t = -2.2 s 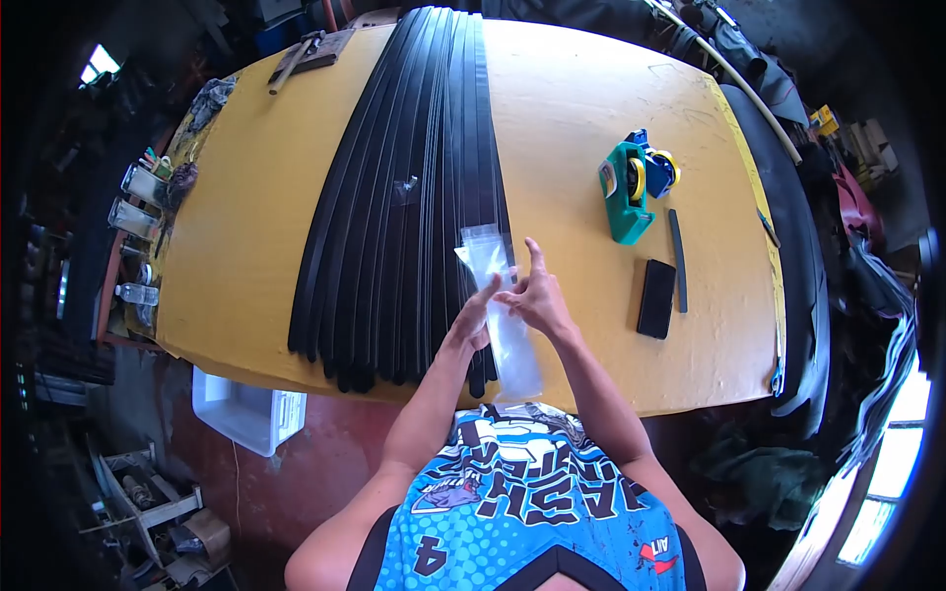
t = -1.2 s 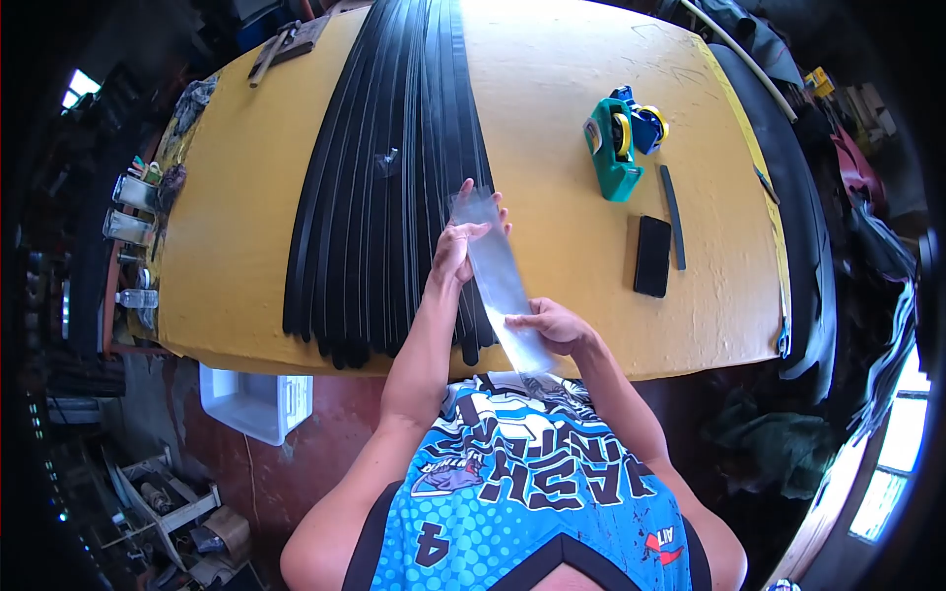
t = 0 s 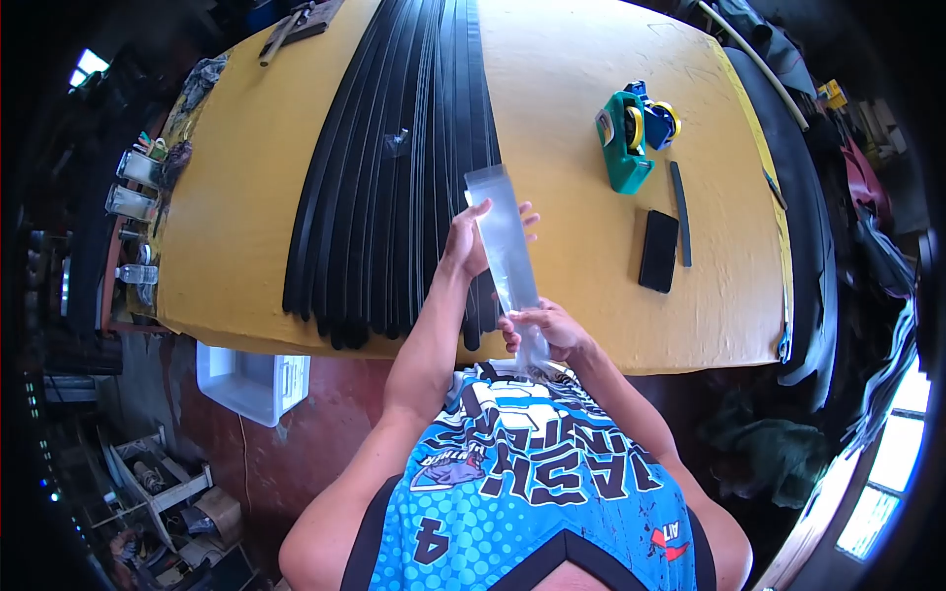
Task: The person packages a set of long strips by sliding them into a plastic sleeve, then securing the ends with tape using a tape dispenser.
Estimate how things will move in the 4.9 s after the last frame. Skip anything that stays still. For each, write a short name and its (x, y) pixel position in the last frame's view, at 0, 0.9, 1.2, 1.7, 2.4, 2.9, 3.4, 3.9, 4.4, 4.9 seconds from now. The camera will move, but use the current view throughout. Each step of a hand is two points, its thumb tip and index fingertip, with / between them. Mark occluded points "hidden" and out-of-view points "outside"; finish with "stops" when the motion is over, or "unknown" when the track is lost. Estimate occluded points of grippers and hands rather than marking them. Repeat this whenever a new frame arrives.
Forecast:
bundle of clear plastic sleeves: (510, 266) (509, 285) (511, 286) (513, 287) (514, 284) (508, 272) (510, 281) (510, 289) (512, 284) (502, 278)
left hand: (490, 202)/(512, 196) (497, 203)/(501, 189) (512, 234)/(509, 196) (506, 219)/(502, 192) (501, 229)/(522, 220) (499, 215)/(502, 192) (505, 216)/(496, 179) (501, 222)/(498, 191) (482, 229)/(515, 229) (491, 212)/(496, 186)
right hand: (513, 314)/(500, 303) (512, 310)/(493, 312) (504, 296)/(499, 311) (520, 306)/(494, 299) (510, 303)/(494, 300) (518, 330)/(499, 312) (515, 335)/(494, 316) (510, 326)/(491, 317) (513, 316)/(502, 317) (510, 324)/(499, 324)

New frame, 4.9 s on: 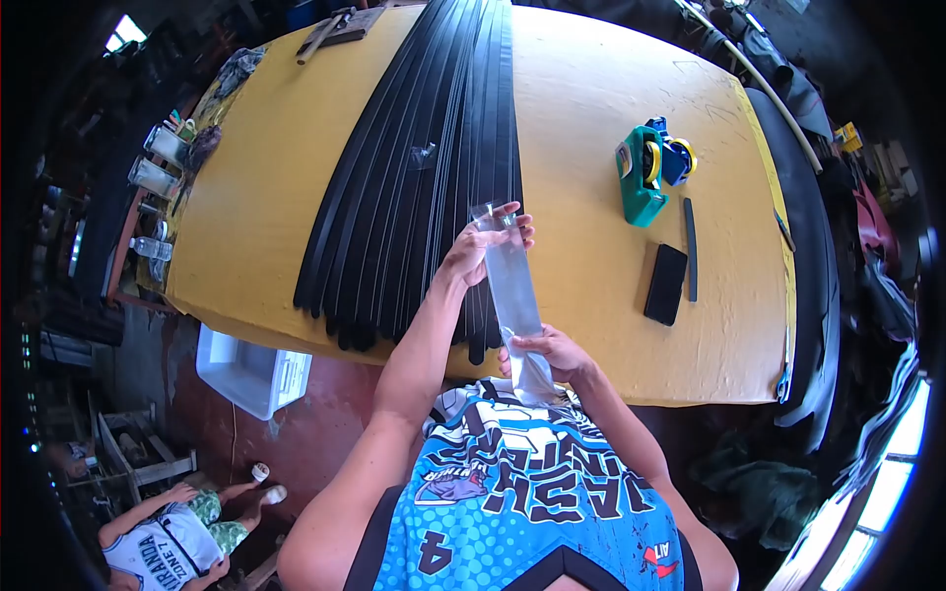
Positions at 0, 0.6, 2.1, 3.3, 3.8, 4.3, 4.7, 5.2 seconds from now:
bundle of clear plastic sleeves: (513, 295) (502, 309) (500, 309) (507, 263) (510, 275) (518, 273) (530, 275) (536, 277)
left hand: (508, 231)/(515, 206) (491, 258)/(503, 241) (493, 255)/(502, 236) (498, 203)/(509, 184) (499, 253)/(524, 247) (516, 250)/(534, 244) (532, 249)/(541, 252) (538, 256)/(504, 233)
right hand: (516, 340)/(505, 340) (506, 341)/(497, 351) (498, 341)/(484, 338) (517, 292)/(501, 275) (526, 294)/(517, 308) (540, 291)/(535, 293) (537, 296)/(538, 291) (542, 300)/(539, 289)

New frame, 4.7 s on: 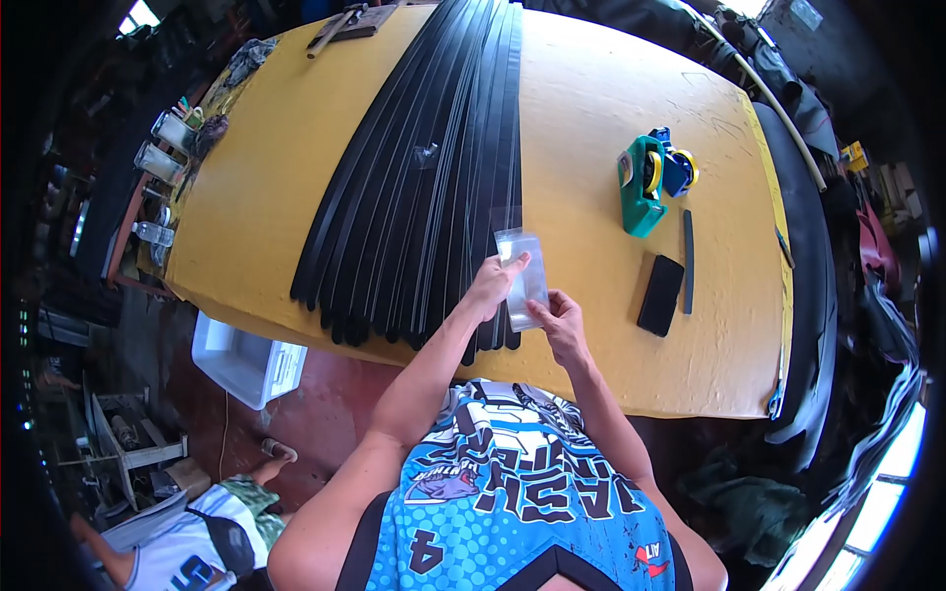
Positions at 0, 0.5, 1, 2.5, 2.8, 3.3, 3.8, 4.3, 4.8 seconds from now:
bundle of clear plastic sleeves: (523, 279) (530, 281) (529, 293) (533, 268) (544, 279) (550, 283) (547, 284) (550, 278) (555, 268)
left hand: (527, 254)/(536, 257) (532, 261)/(500, 236) (528, 276)/(542, 285) (533, 265)/(535, 260) (542, 280)/(548, 275) (544, 283)/(550, 279) (542, 285)/(546, 281) (545, 281)/(549, 281) (549, 265)/(552, 264)
right hand: (530, 301)/(530, 296) (534, 305)/(532, 294) (534, 301)/(536, 289) (561, 294)/(552, 270) (547, 295)/(556, 260) (557, 284)/(555, 279) (555, 284)/(553, 281) (558, 278)/(555, 277) (562, 271)/(559, 267)

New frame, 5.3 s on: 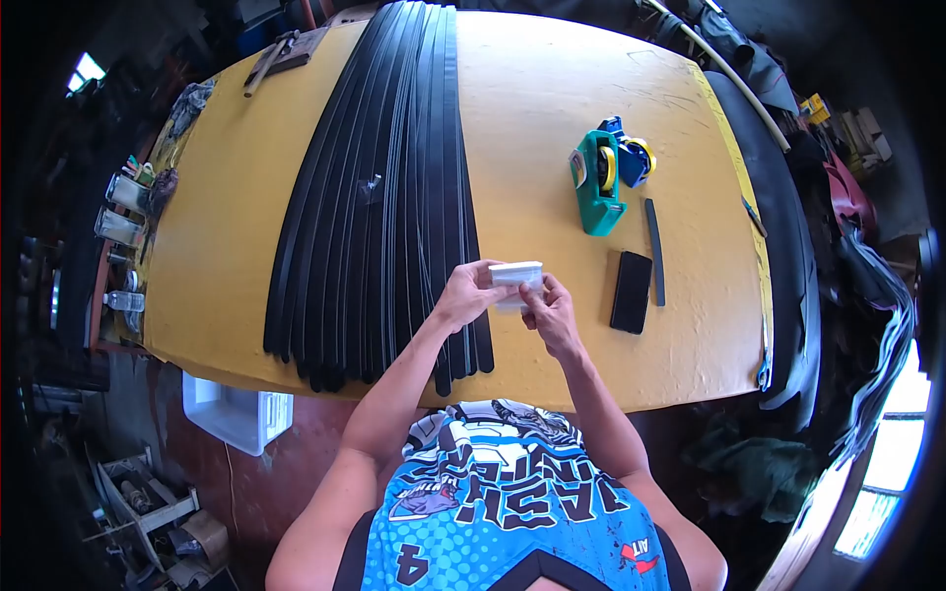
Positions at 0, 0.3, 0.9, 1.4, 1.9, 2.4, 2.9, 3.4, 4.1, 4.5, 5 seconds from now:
bundle of clear plastic sleeves: (516, 282) (513, 281) (509, 269) (514, 260) (523, 258) (523, 258) (527, 254) (534, 240) (533, 246) (539, 249) (526, 244)
left hand: (512, 289)/(512, 272) (509, 284)/(511, 276) (506, 269)/(509, 265) (512, 261)/(514, 259) (519, 257)/(522, 254) (521, 257)/(522, 254) (526, 254)/(526, 250) (532, 247)/(525, 244) (531, 257)/(525, 246) (525, 256)/(525, 243) (524, 251)/(522, 244)
right hand: (523, 284)/(522, 285) (518, 279)/(519, 285) (619, 193)/(622, 204) (615, 179)/(618, 191) (620, 219)/(618, 229) (625, 214)/(622, 229) (613, 221)/(616, 243) (554, 246)/(555, 266) (545, 243)/(546, 268) (545, 242)/(551, 279) (537, 265)/(546, 260)

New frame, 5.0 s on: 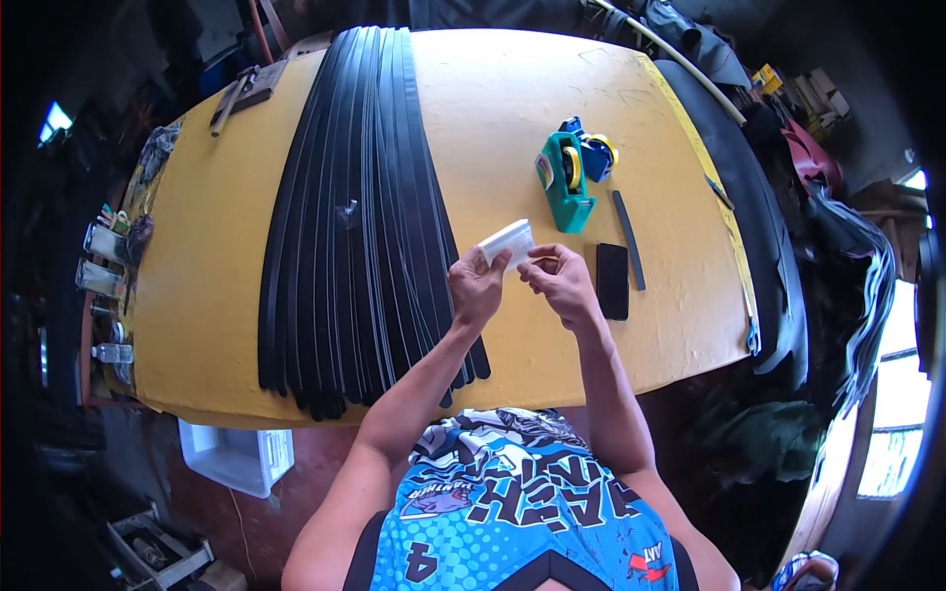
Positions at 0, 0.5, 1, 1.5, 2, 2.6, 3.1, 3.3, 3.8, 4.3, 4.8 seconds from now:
bundle of clear plastic sleeves: (507, 245) (509, 245) (520, 249) (512, 255) (516, 254) (515, 285) (490, 287) (480, 283) (490, 286) (492, 287) (498, 285)
left hand: (506, 253)/(503, 246) (503, 247)/(506, 241) (511, 251)/(519, 243) (504, 249)/(507, 247) (513, 250)/(510, 245) (461, 263)/(509, 273) (483, 288)/(489, 278) (470, 286)/(475, 277) (479, 287)/(484, 280) (482, 288)/(487, 282) (488, 287)/(494, 283)
right hand: (521, 263)/(527, 259) (530, 261)/(555, 253) (531, 261)/(532, 256) (525, 272)/(528, 268) (527, 265)/(526, 256) (540, 295)/(533, 279) (520, 303)/(510, 281) (560, 259)/(559, 243) (577, 178)/(580, 193) (592, 220)/(593, 233) (582, 219)/(589, 236)

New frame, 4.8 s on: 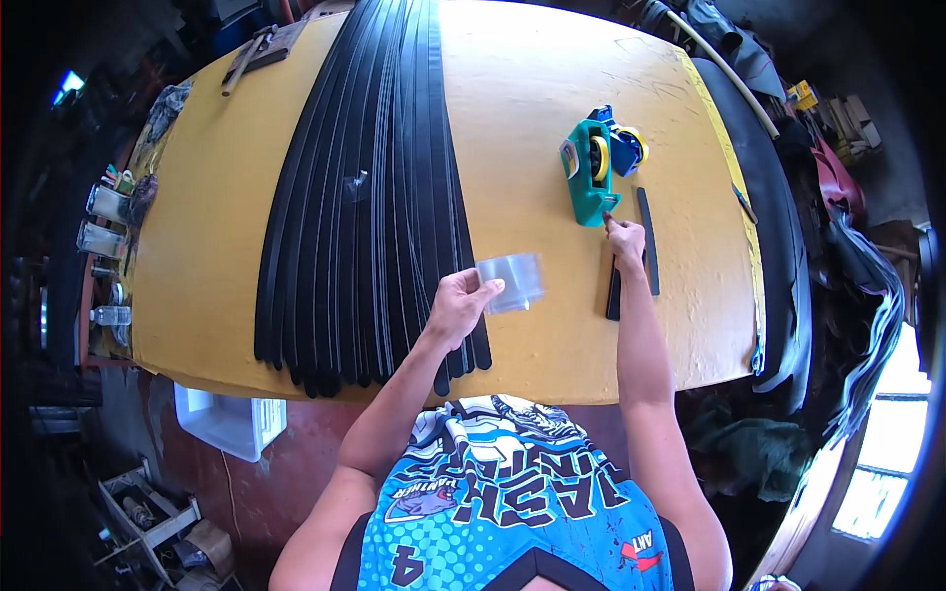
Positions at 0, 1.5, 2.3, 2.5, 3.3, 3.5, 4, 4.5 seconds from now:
bundle of clear plastic sleeves: (510, 281) (522, 299) (524, 317) (523, 325) (534, 352) (538, 350) (544, 357) (564, 345)
left hand: (499, 282)/(505, 278) (514, 304)/(514, 291) (523, 310)/(527, 302) (518, 313)/(528, 307) (529, 344)/(547, 331) (538, 349)/(543, 326) (551, 357)/(542, 327) (569, 347)/(556, 322)
right hand: (604, 215)/(609, 233) (530, 300)/(563, 308) (561, 327)/(560, 321) (564, 336)/(557, 323) (549, 351)/(559, 334) (556, 344)/(579, 323) (567, 343)/(579, 311) (580, 349)/(572, 336)

